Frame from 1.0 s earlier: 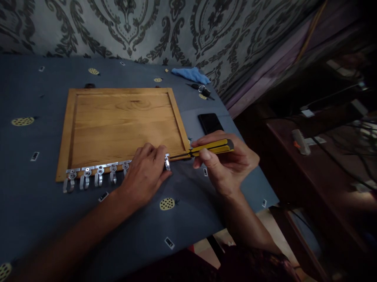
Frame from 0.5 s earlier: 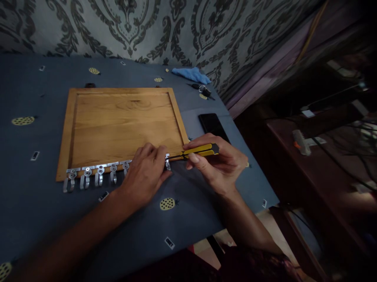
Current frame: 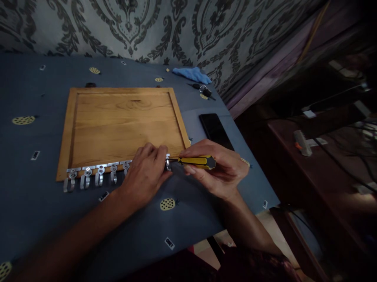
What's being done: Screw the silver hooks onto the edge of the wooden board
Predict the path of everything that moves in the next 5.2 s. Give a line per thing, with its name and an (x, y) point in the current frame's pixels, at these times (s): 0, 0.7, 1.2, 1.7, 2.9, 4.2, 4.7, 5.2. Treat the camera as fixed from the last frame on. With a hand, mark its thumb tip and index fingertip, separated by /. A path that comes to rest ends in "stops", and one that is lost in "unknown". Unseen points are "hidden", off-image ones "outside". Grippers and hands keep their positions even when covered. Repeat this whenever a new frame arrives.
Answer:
yellow and black screwdriver: (194, 161) (194, 158) (193, 156) (206, 150) (195, 157) (193, 158) (215, 153) (200, 154)
right hand: (181, 165)/(181, 158) (184, 164)/(181, 153) (180, 160)/(183, 156) (196, 150)/(199, 147) (184, 161)/(184, 152) (177, 160)/(185, 157) (202, 152)/(204, 148) (188, 155)/(192, 153)

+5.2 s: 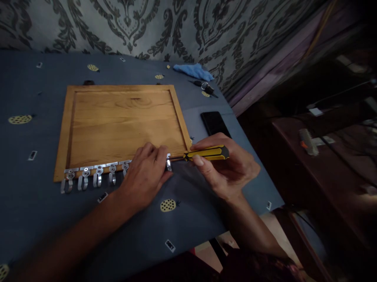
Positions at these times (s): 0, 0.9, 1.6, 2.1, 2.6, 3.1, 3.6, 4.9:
yellow and black screwdriver: (201, 154) (194, 157) (198, 150) (195, 151) (196, 152) (199, 151) (197, 150) (194, 150)
right hand: (189, 155)/(193, 153) (178, 159)/(183, 158) (188, 150)/(190, 148) (184, 152)/(187, 152) (185, 152)/(188, 153) (189, 148)/(194, 154) (186, 148)/(191, 154) (182, 150)/(190, 156)

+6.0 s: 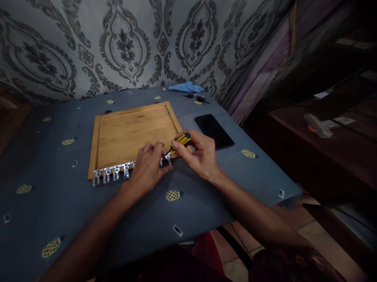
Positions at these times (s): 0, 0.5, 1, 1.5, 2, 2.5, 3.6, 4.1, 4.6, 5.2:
yellow and black screwdriver: (179, 143) (176, 144) (182, 131) (177, 136) (174, 139) (173, 131) (162, 135) (157, 137) stops
left hand: (169, 165)/(166, 150) (169, 165)/(165, 151) (168, 166)/(165, 152) (169, 166)/(165, 149) (168, 166)/(164, 149) (170, 166)/(166, 149) (173, 163)/(174, 152) unknown
right hand: (171, 142)/(176, 147) (170, 143)/(175, 148) (188, 120)/(187, 127) (184, 123)/(187, 131) (176, 129)/(183, 137) (179, 123)/(184, 124) unknown

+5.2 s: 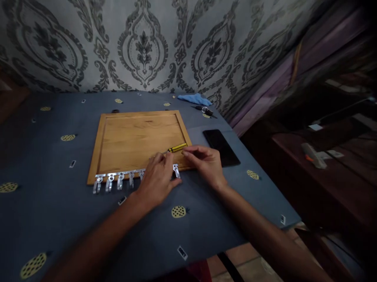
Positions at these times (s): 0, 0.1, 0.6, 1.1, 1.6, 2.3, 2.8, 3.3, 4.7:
yellow and black screwdriver: (173, 150) (173, 150) (173, 150) (173, 150) (173, 150) (173, 150) (173, 150) (173, 150) (213, 152)
right hand: (182, 152)/(182, 150) (180, 158)/(180, 155) (177, 164)/(174, 165) (177, 166)/(173, 166) (178, 166)/(173, 167) (178, 167)/(172, 168) (178, 167)/(173, 169) (180, 168)/(172, 166) (227, 143)/(220, 147)

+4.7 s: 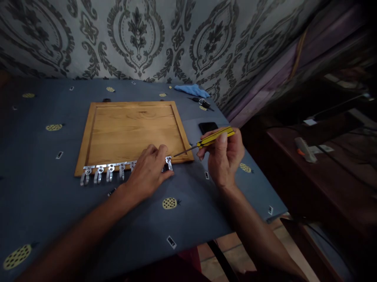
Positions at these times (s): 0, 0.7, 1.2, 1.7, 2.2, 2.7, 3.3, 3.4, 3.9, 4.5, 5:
yellow and black screwdriver: (205, 143) (194, 146) (193, 146) (189, 147) (187, 144) (183, 138) (189, 142) (189, 144) (190, 143) (188, 144) (187, 145)
right hand: (221, 133)/(213, 138) (205, 140)/(199, 141) (200, 143)/(197, 142) (192, 146)/(191, 143) (187, 144)/(187, 142) (171, 139)/(185, 141) (180, 143)/(187, 142) (179, 146)/(182, 140) (185, 141)/(185, 138) (182, 144)/(182, 139) (180, 145)/(183, 141)

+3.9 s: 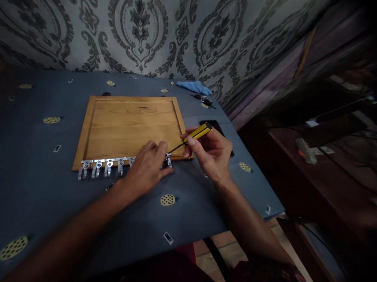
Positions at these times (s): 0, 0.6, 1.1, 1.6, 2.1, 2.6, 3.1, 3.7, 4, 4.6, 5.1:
yellow and black screwdriver: (191, 139) (188, 140) (188, 140) (188, 140) (189, 139) (187, 141) (187, 141) (191, 140) (189, 142) (187, 138) (178, 133)
right hand: (186, 137)/(185, 134) (182, 139)/(182, 135) (181, 141)/(183, 137) (177, 145)/(182, 138) (175, 146)/(186, 139) (178, 145)/(182, 138) (177, 145)/(181, 138) (178, 142)/(190, 144) (176, 143)/(188, 145) (178, 143)/(183, 138) (168, 136)/(176, 134)

